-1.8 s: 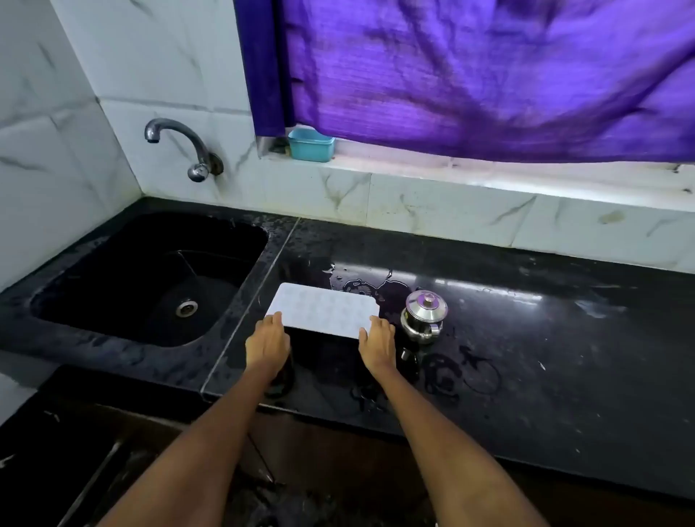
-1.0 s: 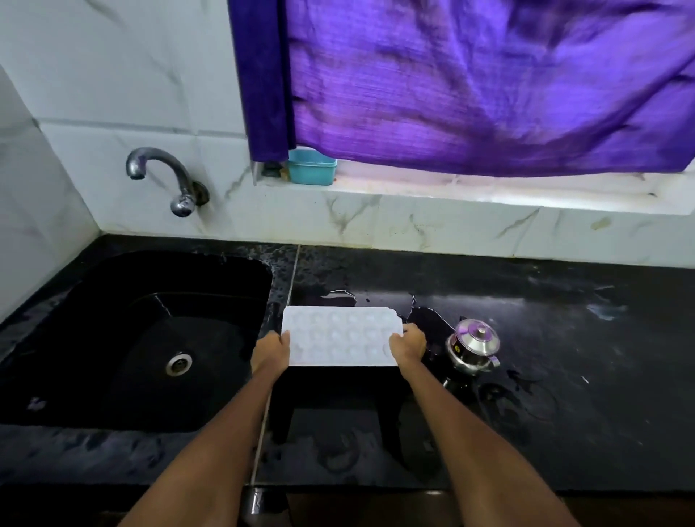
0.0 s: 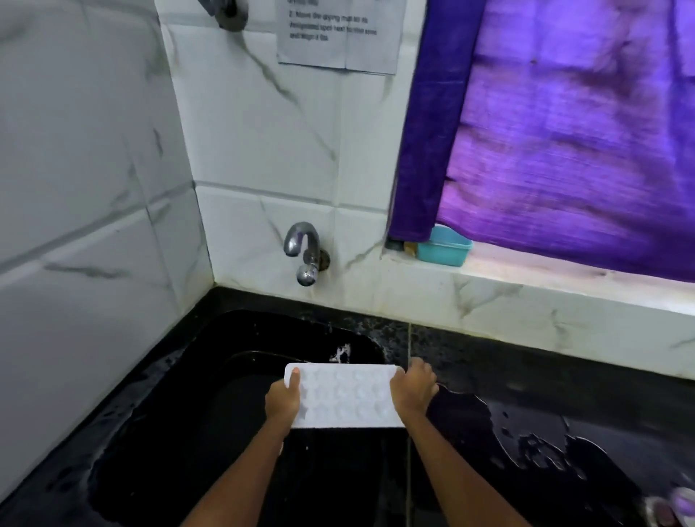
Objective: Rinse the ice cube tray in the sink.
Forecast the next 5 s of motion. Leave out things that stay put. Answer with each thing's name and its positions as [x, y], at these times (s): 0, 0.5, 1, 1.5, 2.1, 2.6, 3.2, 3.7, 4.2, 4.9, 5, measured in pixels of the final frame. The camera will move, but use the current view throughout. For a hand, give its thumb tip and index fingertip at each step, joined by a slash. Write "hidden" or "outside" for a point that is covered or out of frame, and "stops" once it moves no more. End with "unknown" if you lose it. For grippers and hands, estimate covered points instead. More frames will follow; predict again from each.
white ice cube tray: [345, 396] [302, 380] [302, 376] [303, 376] [330, 348] [341, 350] [341, 334] [317, 322] [318, 319] [306, 332] [305, 324]
left hand: [296, 370]/[299, 398] [255, 353]/[257, 376] [257, 349]/[261, 372] [254, 348]/[258, 371] [275, 332]/[282, 348] [284, 320]/[292, 334] [281, 310]/[291, 323] [259, 306]/[270, 320] [252, 308]/[266, 323] [255, 311]/[261, 333] [249, 310]/[254, 330]
right hand: [402, 368]/[412, 364] [297, 267]/[297, 279] [295, 268]/[300, 278] [297, 274]/[305, 280] [294, 318]/[289, 319] [303, 337]/[295, 310] [302, 320]/[293, 293] [288, 310]/[292, 299] [271, 319]/[287, 305] [284, 310]/[290, 306] [286, 316]/[295, 309]

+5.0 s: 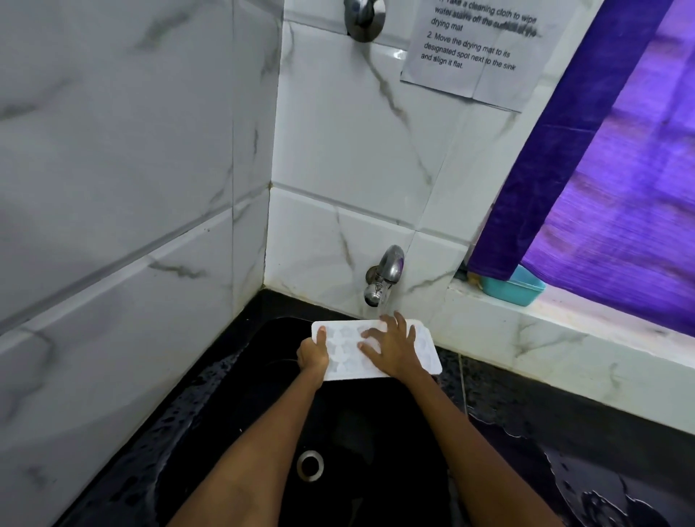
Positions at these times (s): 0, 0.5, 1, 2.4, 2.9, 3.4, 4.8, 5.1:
white ice cube tray: [376, 349] [368, 341] [376, 342] [350, 354] [351, 355] [337, 361] [328, 364] [325, 369]
left hand: [321, 327]/[318, 347] [313, 316]/[312, 336] [320, 317]/[319, 337] [299, 322]/[300, 346] [298, 326]/[297, 350] [284, 332]/[289, 361] [277, 336]/[280, 363] [272, 339]/[276, 367]
right hand: [362, 340]/[367, 331] [342, 333]/[354, 324] [346, 333]/[360, 325] [350, 338]/[362, 339] [348, 340]/[358, 339] [351, 347]/[365, 345] [363, 347]/[374, 346] [356, 357]/[368, 351]

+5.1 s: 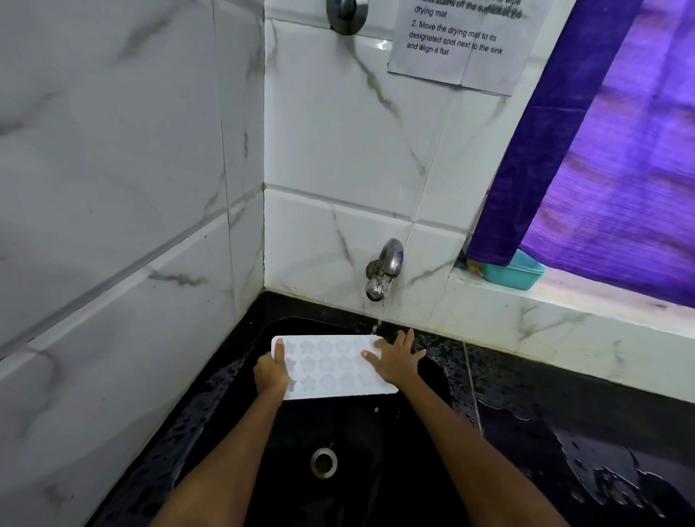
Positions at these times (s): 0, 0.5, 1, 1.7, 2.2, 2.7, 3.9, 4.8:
white ice cube tray: [332, 366] [327, 372] [337, 387] [317, 360] [331, 353] [324, 348] [341, 351] [356, 344]
left hand: [278, 341]/[284, 368] [270, 344]/[274, 375] [291, 385]/[289, 381] [266, 350]/[274, 371] [278, 341]/[287, 363] [270, 337]/[277, 360] [291, 336]/[297, 359] [304, 330]/[307, 350]
right hand: [362, 352]/[374, 345] [369, 361]/[373, 351] [391, 396]/[394, 395] [370, 342]/[364, 344] [359, 348]/[370, 338] [354, 346]/[364, 333] [359, 352]/[371, 337] [360, 349]/[375, 330]

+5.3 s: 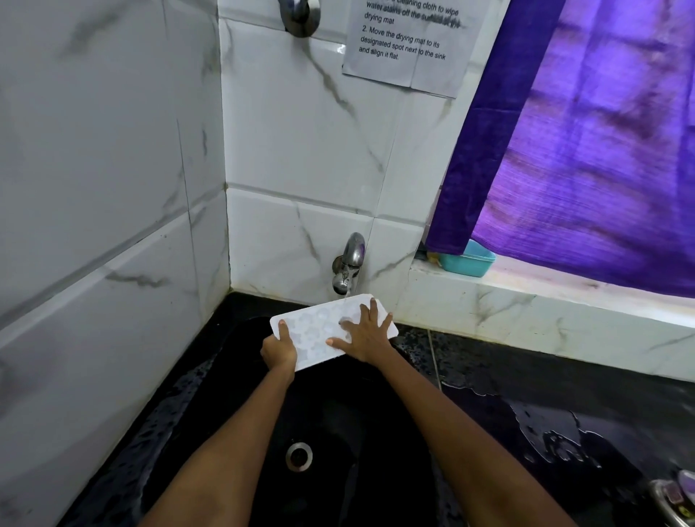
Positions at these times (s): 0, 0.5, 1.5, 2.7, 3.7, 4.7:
white ice cube tray: [332, 331] [334, 328] [347, 326] [349, 321] [365, 322] [370, 330]
left hand: [280, 321]/[284, 340] [281, 317]/[286, 336] [296, 311]/[300, 332] [300, 304]/[304, 327] [318, 308]/[323, 330] [320, 307]/[332, 331]

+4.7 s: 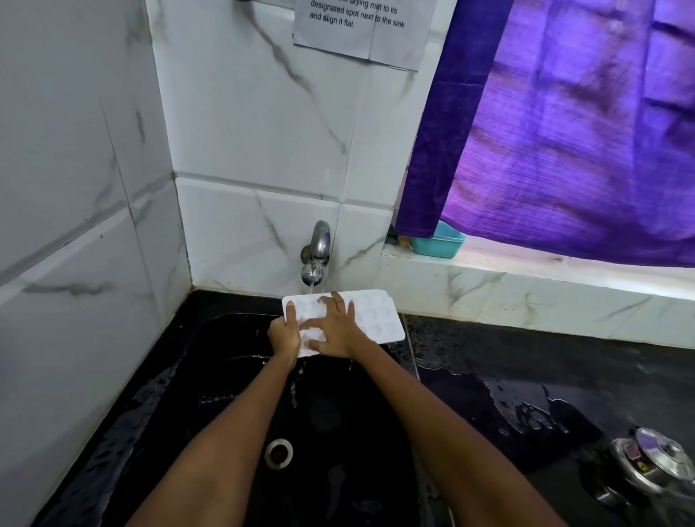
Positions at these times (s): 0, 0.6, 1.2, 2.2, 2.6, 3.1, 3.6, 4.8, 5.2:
white ice cube tray: [342, 322] [271, 344] [262, 369] [292, 397] [299, 375] [294, 370] [295, 372] [301, 351] [306, 348]
left hand: [288, 302]/[303, 325] [261, 333]/[242, 340] [238, 407]/[244, 402] [270, 365]/[269, 389] [275, 344]/[273, 366] [270, 339]/[268, 362] [273, 339]/[269, 364] [280, 319]/[277, 343] [279, 318]/[281, 343]
right hand: [306, 341]/[301, 324] [324, 392]/[332, 372] [274, 372]/[279, 363] [305, 355]/[311, 341] [302, 339]/[308, 324] [289, 332]/[305, 317] [294, 330]/[312, 316] [304, 325]/[319, 318] [296, 327]/[313, 311]

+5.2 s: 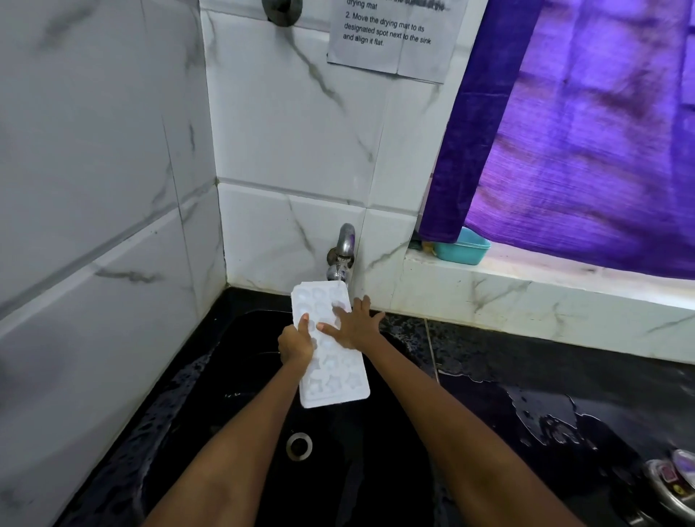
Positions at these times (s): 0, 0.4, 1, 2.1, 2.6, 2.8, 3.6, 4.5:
white ice cube tray: [329, 343] [326, 335] [322, 336] [324, 339] [312, 332] [310, 330] [305, 322] [294, 320]
left hand: [305, 314]/[306, 337] [299, 308]/[300, 330] [298, 308]/[297, 331] [310, 340]/[311, 342] [310, 352]/[307, 341] [308, 351]/[304, 341] [304, 342]/[297, 334] [295, 340]/[289, 332]
right hand: [320, 323]/[336, 309] [320, 331]/[333, 315] [320, 335]/[332, 319] [348, 328]/[347, 320] [316, 332]/[328, 320] [311, 339]/[325, 318] [307, 331]/[318, 311] [309, 331]/[325, 309]

